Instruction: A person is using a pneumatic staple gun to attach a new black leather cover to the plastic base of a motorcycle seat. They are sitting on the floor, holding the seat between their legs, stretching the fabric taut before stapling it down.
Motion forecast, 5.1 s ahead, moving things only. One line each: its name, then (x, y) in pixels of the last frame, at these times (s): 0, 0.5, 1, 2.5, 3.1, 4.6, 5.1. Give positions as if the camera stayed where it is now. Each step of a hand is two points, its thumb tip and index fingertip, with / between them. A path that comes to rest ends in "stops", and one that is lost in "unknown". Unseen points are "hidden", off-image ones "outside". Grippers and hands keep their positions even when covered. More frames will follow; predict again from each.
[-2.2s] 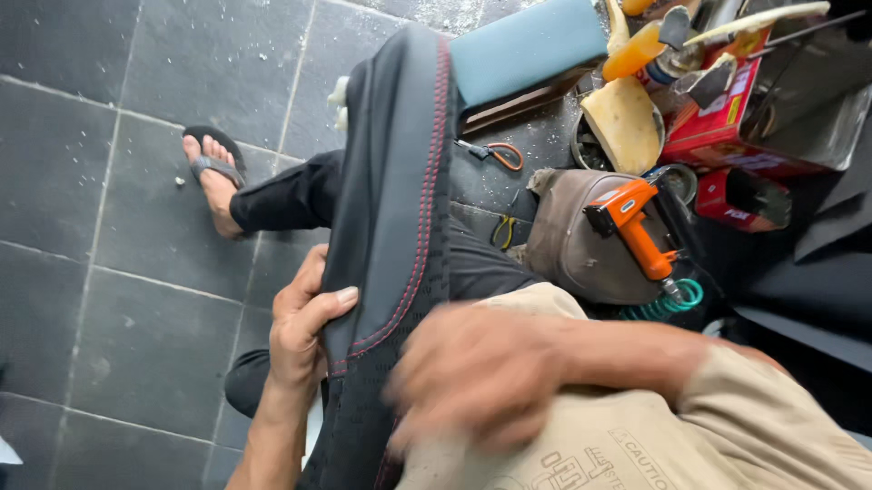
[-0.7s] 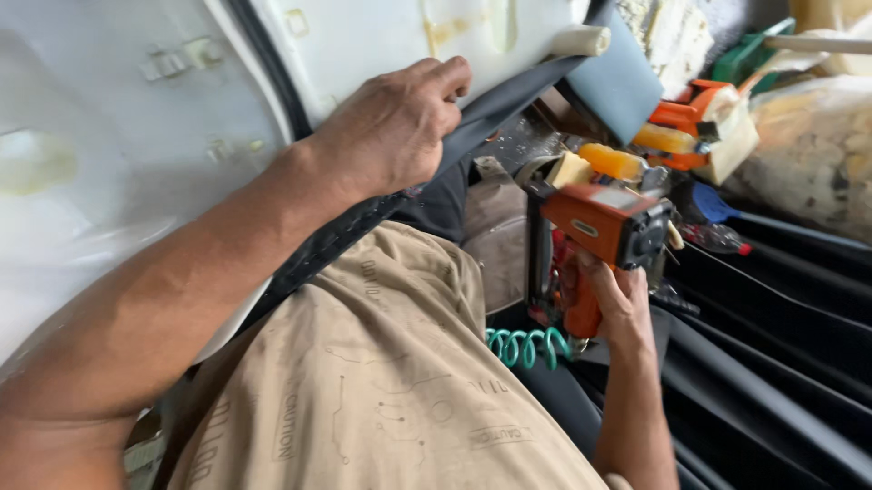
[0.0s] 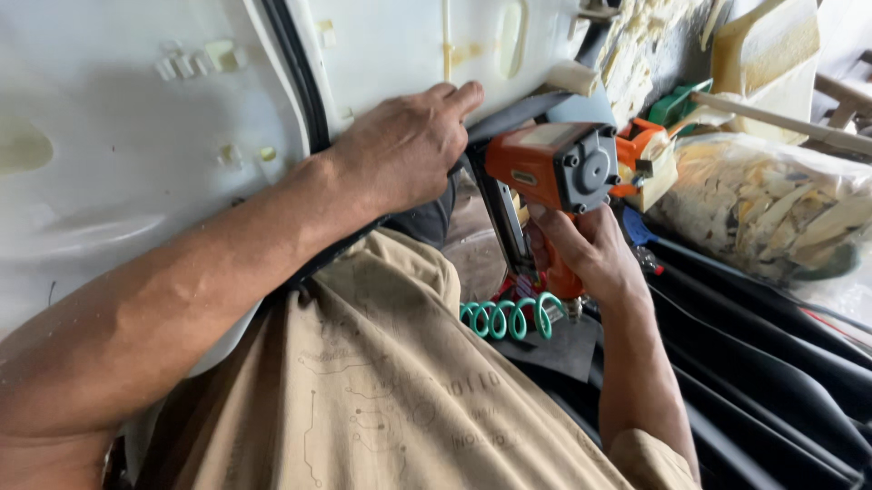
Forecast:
motorcycle seat with black leather cover: (259, 129) (263, 121) (264, 124) (256, 114) (210, 92) hidden (556, 332)
orange pneumatic staple gun: (548, 197) (537, 206) (516, 213) (475, 263) (521, 277) (653, 332) (653, 332)
left hand: (437, 151)/(439, 163) (435, 143)/(436, 164) (431, 147)/(437, 162) (457, 155)/(451, 169) (436, 152)/(417, 153) unknown
right hand: (534, 209)/(543, 259) (511, 225)/(512, 270) (496, 240)/(501, 286) (457, 290)/(456, 322) (514, 288)/(503, 310) outside (845, 220)/(854, 136)

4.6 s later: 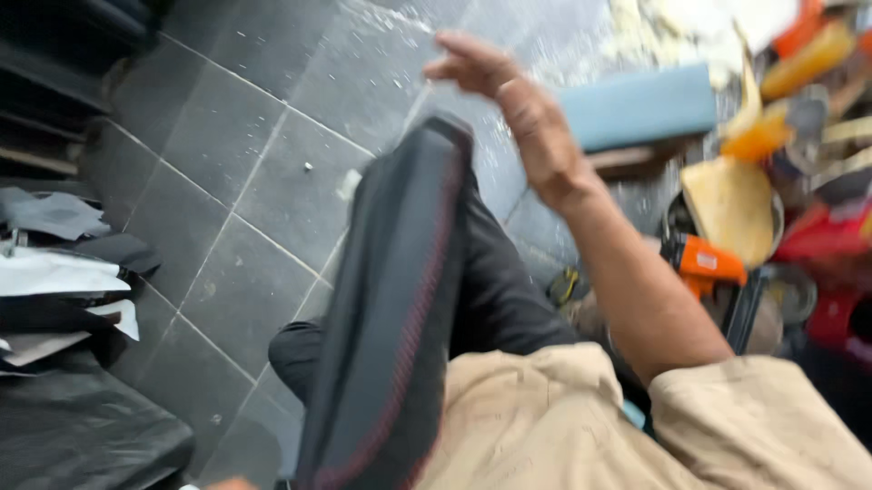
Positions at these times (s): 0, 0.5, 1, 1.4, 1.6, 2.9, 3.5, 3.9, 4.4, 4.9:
motorcycle seat with black leather cover: hidden (373, 344) (344, 323) (358, 328) (357, 324) (365, 317) (360, 343) (349, 355) (404, 328) (367, 340)
right hand: (505, 95)/(444, 52) (512, 81)/(485, 45) (410, 236)/(396, 194) (382, 196)/(399, 201) (387, 236)/(395, 204) (426, 129)/(421, 131) (444, 126)/(450, 123) (382, 228)/(364, 208) (354, 359)/(321, 310) (464, 99)/(461, 70)

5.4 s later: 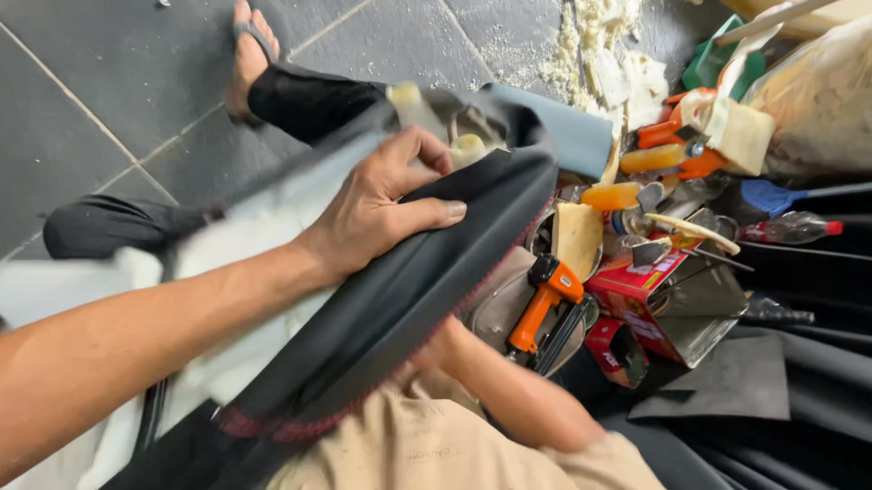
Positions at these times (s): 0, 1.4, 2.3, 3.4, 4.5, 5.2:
motorcycle seat with black leather cover: (293, 327) (270, 254) (275, 257) (221, 229) (141, 213) outside
orange pneumatic staple gun: (548, 308) (479, 209) (459, 212) (562, 274) (540, 296) (540, 296)
left hand: (459, 218)/(440, 211) (435, 191)/(432, 189) (444, 179)/(447, 184) (430, 170)/(423, 150) outside unknown
right hand: (389, 278)/(371, 264) (492, 246)/(506, 271) (460, 235)/(488, 265) (549, 296)/(566, 278) (368, 235)/(336, 229) outside

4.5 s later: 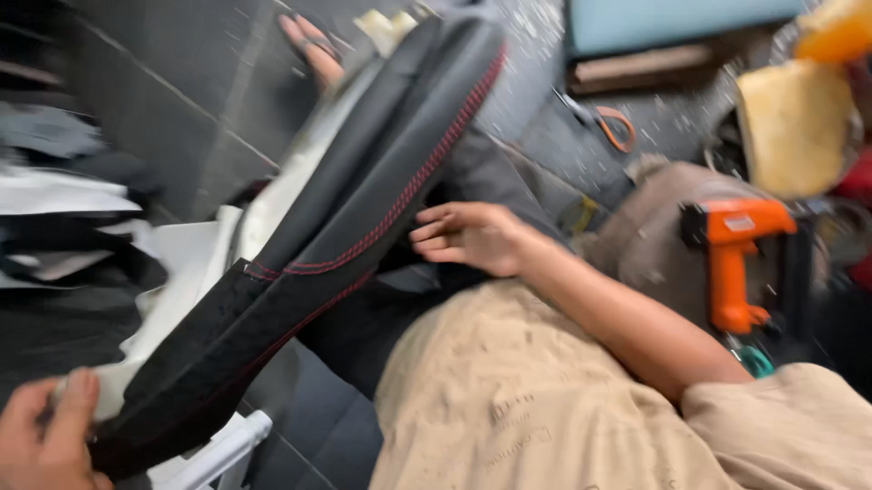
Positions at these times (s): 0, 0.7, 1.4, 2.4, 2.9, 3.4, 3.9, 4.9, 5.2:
motorcycle seat with black leather cover: (293, 252) outside (285, 199) (273, 270) (323, 280) (357, 274) (414, 220) (361, 236) (356, 233)
left hand: (93, 371)/(95, 392) outside (254, 375)/(277, 338) (192, 423)/(236, 385) (305, 308)/(309, 316) (347, 283)/(379, 261) (432, 222)/(441, 230) (376, 198)/(370, 217) (371, 198)/(380, 198)
right hand: (450, 228)/(425, 229) outside/(213, 1) (217, 73)/(202, 85) (227, 51)/(276, 62) (255, 151)/(297, 160) (312, 111)/(328, 110) (528, 115)/(489, 99) (330, 201)/(327, 195) (309, 209)/(307, 199)

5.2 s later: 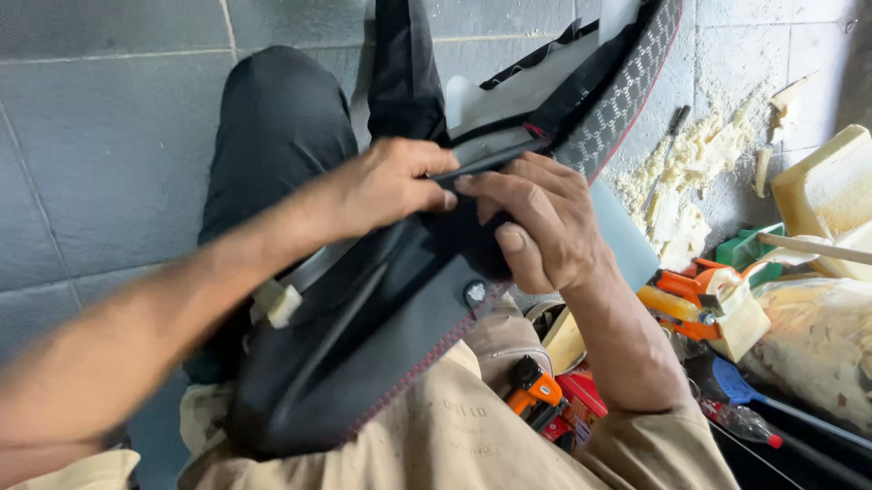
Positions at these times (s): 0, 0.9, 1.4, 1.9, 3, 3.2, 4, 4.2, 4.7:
motorcycle seat with black leather cover: (443, 245) (446, 233) (420, 231) (428, 217) (415, 225) (412, 211) (384, 160) (373, 169) (363, 171)
orange pneumatic staple gun: (535, 392) (535, 392) (535, 392) (535, 392) (535, 392) (535, 392) (535, 392) (520, 400) (556, 385)
left hand: (456, 203)/(452, 203) (427, 248)/(429, 249) (462, 238)/(469, 225) (434, 201)/(441, 213) (402, 202)/(401, 201) (401, 197)/(400, 209) (397, 241)/(393, 232) (398, 242)/(393, 231) (401, 218)/(401, 232)
right hand: (506, 234)/(467, 186) (482, 237)/(465, 210) (477, 182)/(459, 184) (554, 160)/(555, 125) (382, 120)/outside unknown

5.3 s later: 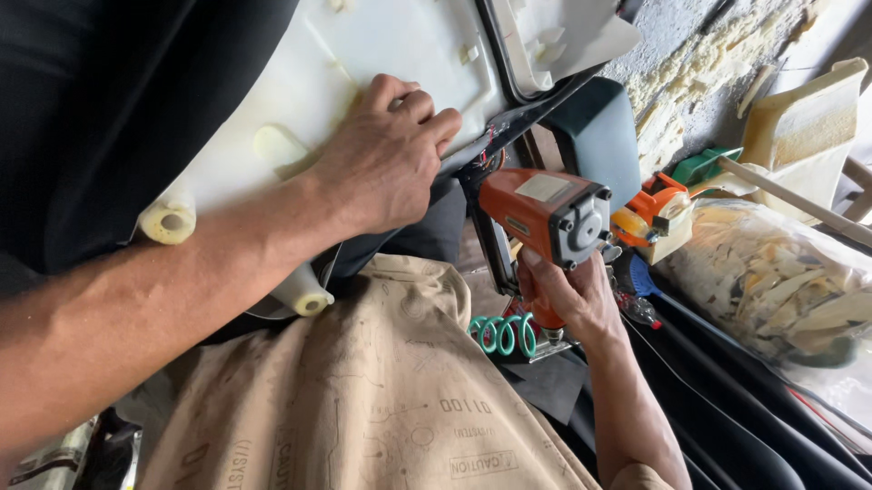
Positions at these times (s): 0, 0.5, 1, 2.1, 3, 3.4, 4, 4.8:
motorcycle seat with black leather cover: (368, 88) (374, 82) (361, 80) (353, 67) (364, 77) (363, 89) (357, 98) (350, 105)
orange pneumatic staple gun: (538, 234) (527, 215) (500, 218) (460, 255) (585, 290) (583, 242) (547, 197) (545, 178)
left hand: (424, 167)/(428, 162) (423, 166)/(422, 163) (425, 163)/(429, 158) (418, 151)/(425, 154) (469, 200)/(467, 152) (433, 166)/(440, 182) (448, 181)/(423, 199) (441, 188)/(425, 199)
right hand: (529, 256)/(529, 298) (513, 227)/(521, 275) (501, 233)/(513, 268) (472, 254)/(486, 305) (589, 291)/(566, 298) (565, 260)/(552, 271) (541, 227)/(547, 258) (551, 211)/(557, 244)

